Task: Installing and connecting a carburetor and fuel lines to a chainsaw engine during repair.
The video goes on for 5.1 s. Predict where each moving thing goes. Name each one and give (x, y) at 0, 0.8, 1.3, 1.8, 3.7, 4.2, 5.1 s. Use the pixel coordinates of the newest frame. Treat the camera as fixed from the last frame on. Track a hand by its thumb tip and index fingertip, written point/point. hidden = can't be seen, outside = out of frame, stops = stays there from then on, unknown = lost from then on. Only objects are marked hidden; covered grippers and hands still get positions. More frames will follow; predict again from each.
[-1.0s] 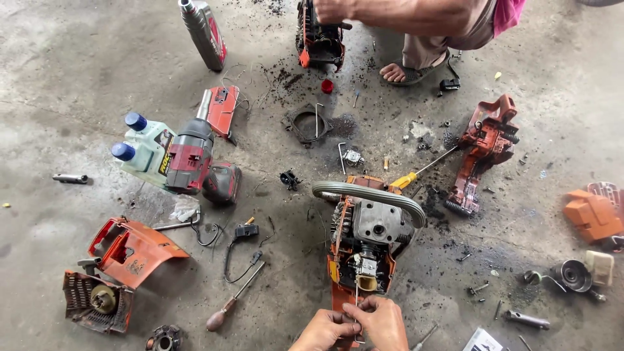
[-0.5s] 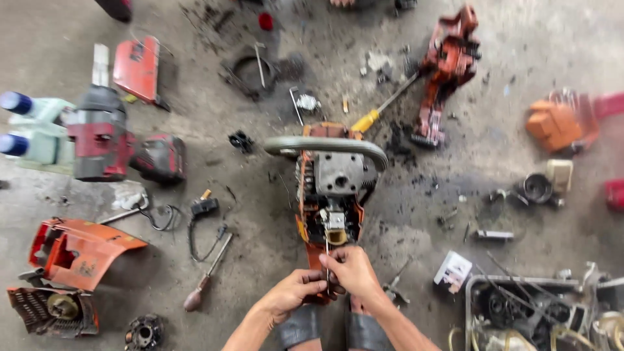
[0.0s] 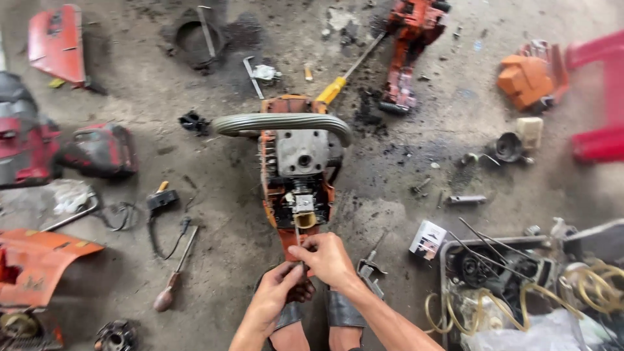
thin metal hex key: (299, 249) (296, 246) (297, 242) (307, 241) (299, 252) (302, 252) (310, 271)
left hand: (301, 265)/(311, 272) (286, 254)/(313, 258) unknown
right hand: (291, 247)/(303, 262) (288, 247)/(298, 260) (294, 241)/(297, 255) (173, 132)/(183, 90) (294, 248)/(299, 262) (294, 249)/(303, 264) (322, 203)/(305, 188)

